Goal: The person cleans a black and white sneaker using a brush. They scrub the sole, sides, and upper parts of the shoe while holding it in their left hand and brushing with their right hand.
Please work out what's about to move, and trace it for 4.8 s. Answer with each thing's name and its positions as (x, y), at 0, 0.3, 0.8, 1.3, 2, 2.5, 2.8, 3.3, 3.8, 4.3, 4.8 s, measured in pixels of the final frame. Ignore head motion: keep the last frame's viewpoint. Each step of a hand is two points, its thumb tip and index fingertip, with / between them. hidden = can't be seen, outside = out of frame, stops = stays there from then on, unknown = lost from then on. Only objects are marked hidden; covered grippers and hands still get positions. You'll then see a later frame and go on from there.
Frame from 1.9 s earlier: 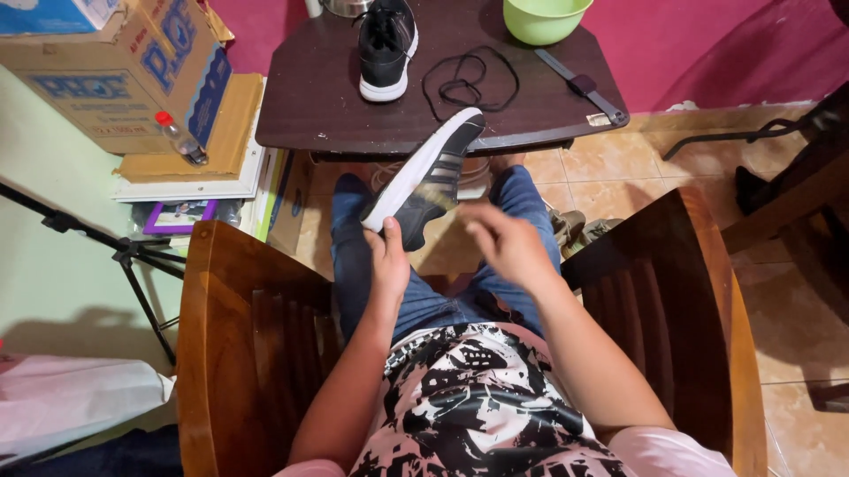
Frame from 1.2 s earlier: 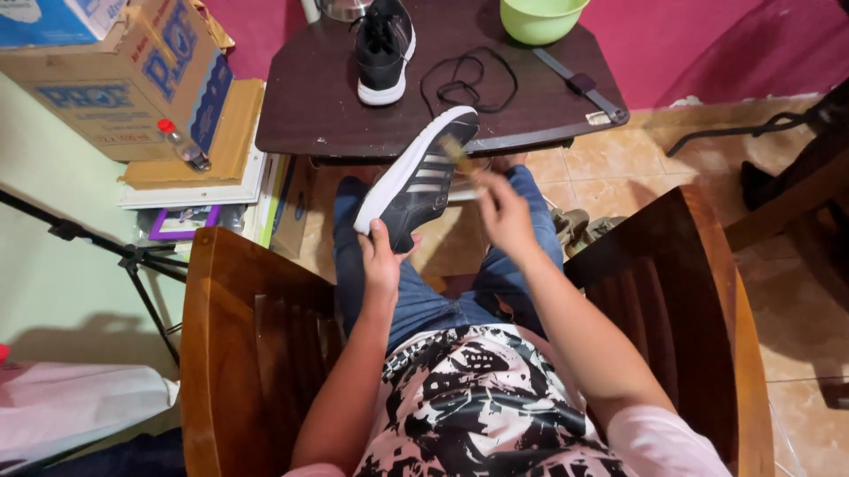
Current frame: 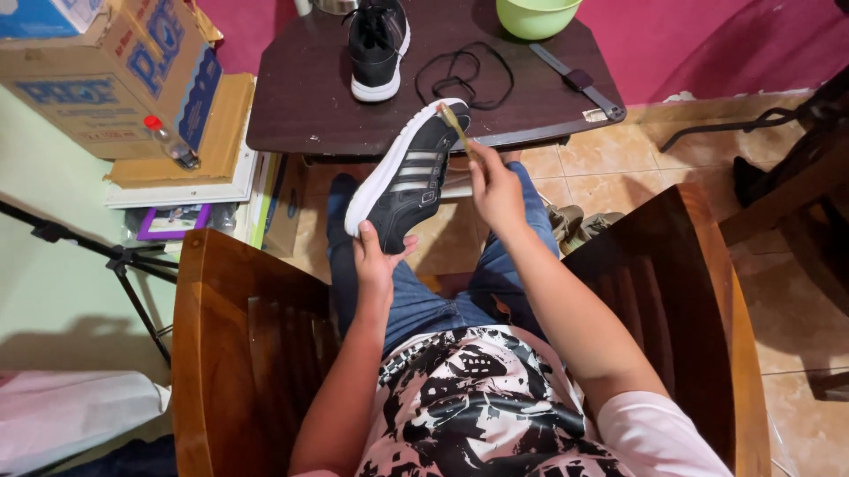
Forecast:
yellow toothbrush: (460, 134) (455, 135) (469, 146) (453, 176) (448, 174) (449, 170) (456, 173) (444, 183) (439, 186) (437, 184) (425, 196)
right hand: (472, 168)/(465, 144) (466, 169)/(462, 146) (474, 178)/(473, 161) (470, 204)/(464, 190) (476, 191)/(466, 178) (479, 185)/(467, 170) (477, 186)/(467, 175) (470, 195)/(460, 184) (464, 196)/(452, 183) (462, 196)/(450, 183) (451, 204)/(443, 195)

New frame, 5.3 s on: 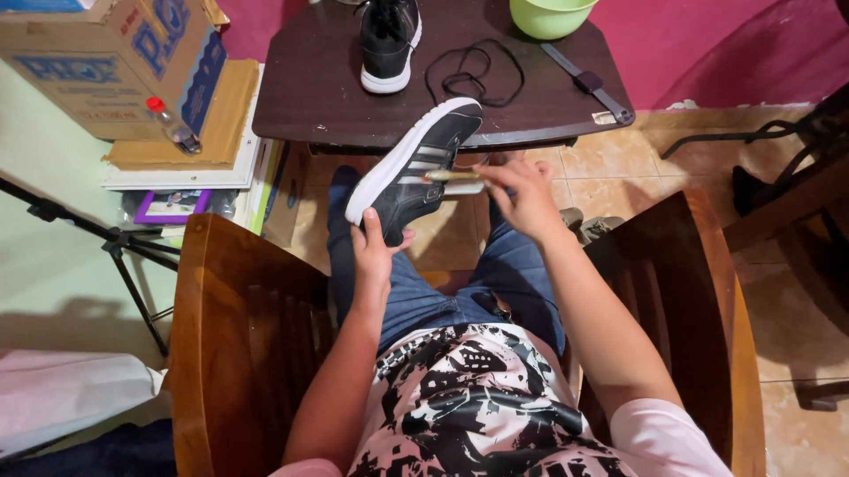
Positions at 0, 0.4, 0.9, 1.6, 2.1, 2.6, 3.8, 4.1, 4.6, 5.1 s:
yellow toothbrush: (459, 176) (467, 154) (433, 191) (467, 151) (491, 133) (456, 142) (437, 195) (451, 193) (431, 221) (455, 192)
left hand: (366, 206)/(365, 212) (369, 207)/(366, 213) (372, 207)/(367, 211) (375, 207)/(365, 211) (367, 204)/(370, 211) (364, 204)/(375, 211) (382, 209)/(365, 212) (384, 209)/(362, 209) (417, 224)/(367, 204) (421, 227)/(361, 204)
right hand: (485, 187)/(476, 174) (487, 175)/(477, 158) (461, 205)/(449, 196) (481, 175)/(472, 158) (493, 161)/(494, 147) (469, 166)/(464, 150) (466, 222)/(458, 207) (477, 222)/(467, 204) (457, 246)/(443, 227) (477, 227)/(468, 208)

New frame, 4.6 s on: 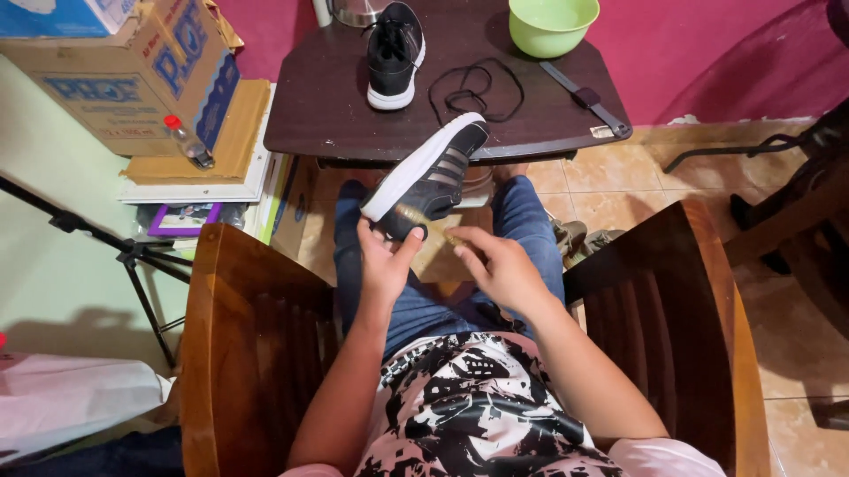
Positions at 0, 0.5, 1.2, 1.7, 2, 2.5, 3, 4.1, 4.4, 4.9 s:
yellow toothbrush: (434, 227) (457, 199) (457, 203) (453, 200) (452, 200) (446, 213) (449, 203) (465, 191) (452, 213) (452, 218)
left hand: (420, 231)/(372, 212) (425, 233)/(367, 212) (418, 226)/(358, 212) (409, 223)/(349, 206) (414, 225)/(352, 204) (425, 234)/(354, 197) (427, 236)/(355, 199) (418, 227)/(357, 207) (417, 225)/(354, 203) (406, 221)/(354, 201)
right hand: (458, 251)/(445, 233) (478, 233)/(469, 214) (464, 239)/(462, 220) (466, 233)/(461, 218) (471, 231)/(463, 215) (466, 233)/(456, 219) (473, 230)/(461, 214) (476, 229)/(471, 212) (467, 238)/(459, 221) (471, 242)/(460, 225)

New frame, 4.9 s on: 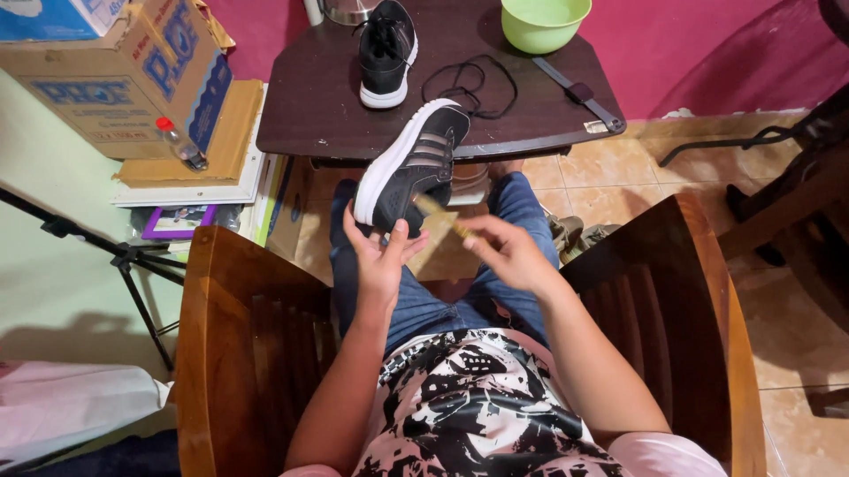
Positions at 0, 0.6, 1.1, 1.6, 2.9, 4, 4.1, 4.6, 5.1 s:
black sneaker with white sole, unlaced: (410, 168) (410, 167) (415, 170) (420, 173) (422, 174) (423, 174) (424, 174) (428, 176) (421, 177)
yellow toothbrush: (447, 219) (435, 219) (456, 197) (452, 202) (447, 216) (440, 198) (434, 215) (453, 179) (444, 215)
left hand: (401, 222)/(349, 203) (399, 222)/(348, 206) (407, 227)/(351, 205) (415, 229)/(354, 196) (419, 235)/(357, 195) (422, 235)/(359, 193) (425, 237)/(363, 193) (428, 240)/(366, 193) (419, 236)/(355, 196)
right hand: (467, 242)/(455, 226) (456, 248)/(448, 228) (469, 233)/(464, 216) (475, 236)/(465, 217) (473, 240)/(459, 224) (467, 225)/(457, 207) (452, 230)/(441, 216) (479, 211)/(469, 185) (479, 237)/(463, 221)

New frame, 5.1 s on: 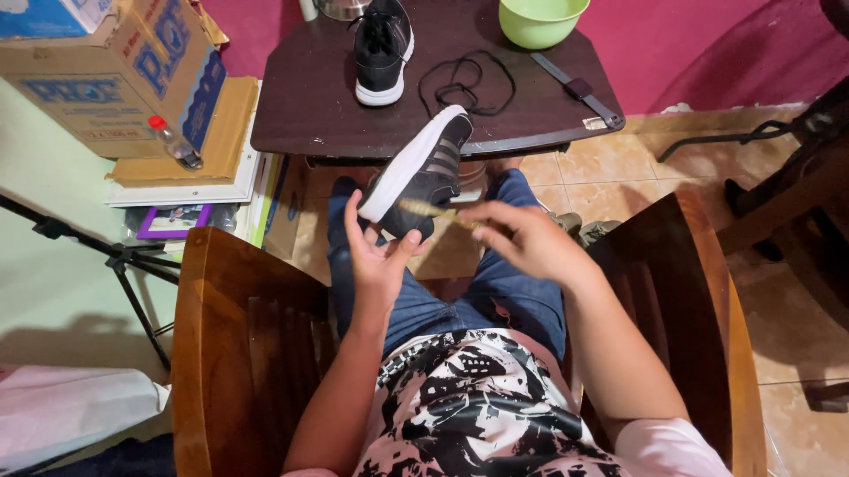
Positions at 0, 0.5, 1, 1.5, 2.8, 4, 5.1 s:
black sneaker with white sole, unlaced: (417, 174) (410, 172) (412, 173) (409, 171) (408, 170) (400, 164) (397, 164)
yellow toothbrush: (440, 213) (438, 210) (464, 189) (454, 211) (442, 207) (443, 217) (443, 227)
left hand: (415, 234)/(349, 194) (417, 234)/(349, 187) (421, 235)/(356, 186) (413, 232)/(350, 184) (405, 229)/(348, 185) (389, 223)/(334, 185) (387, 223)/(331, 187)
right hand: (477, 235)/(460, 219) (481, 231)/(468, 216) (505, 212)/(488, 194) (493, 235)/(476, 216) (485, 231)/(466, 212) (469, 231)/(454, 212) (467, 243)/(454, 225)

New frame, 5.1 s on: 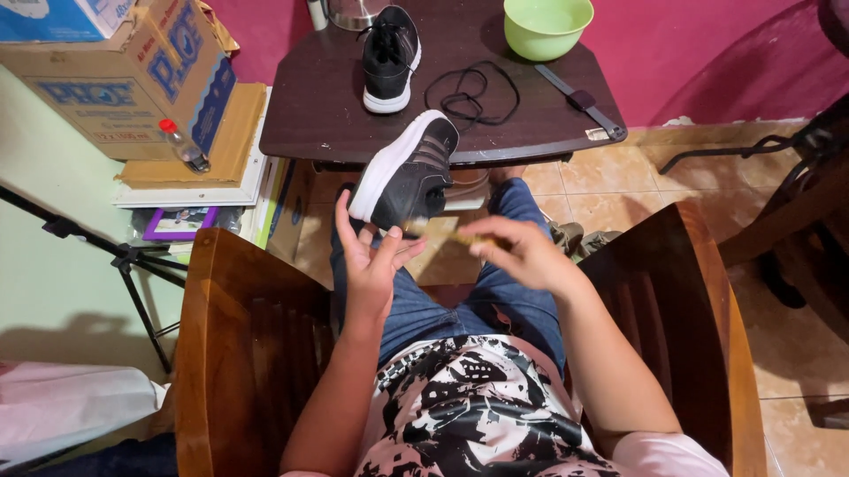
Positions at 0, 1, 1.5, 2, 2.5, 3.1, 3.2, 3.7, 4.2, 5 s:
yellow toothbrush: (448, 235) (451, 190) (449, 199) (450, 185) (447, 187) (437, 206) (424, 223) (422, 232) (427, 224) (435, 207)
left hand: (393, 229)/(340, 194) (386, 230)/(336, 199) (386, 228)/(337, 201) (385, 230)/(336, 205) (386, 225)/(335, 209) (382, 228)/(340, 212) (373, 224)/(331, 210) (375, 227)/(333, 209) (369, 223)/(328, 206) (389, 226)/(340, 197)
right hand: (471, 251)/(459, 233) (463, 222)/(460, 200) (455, 229)/(456, 208) (459, 222)/(457, 200) (462, 219)/(455, 201) (454, 227)/(444, 212) (449, 241)/(437, 225) (455, 245)/(442, 233) (452, 235)/(444, 220) (474, 225)/(462, 213)

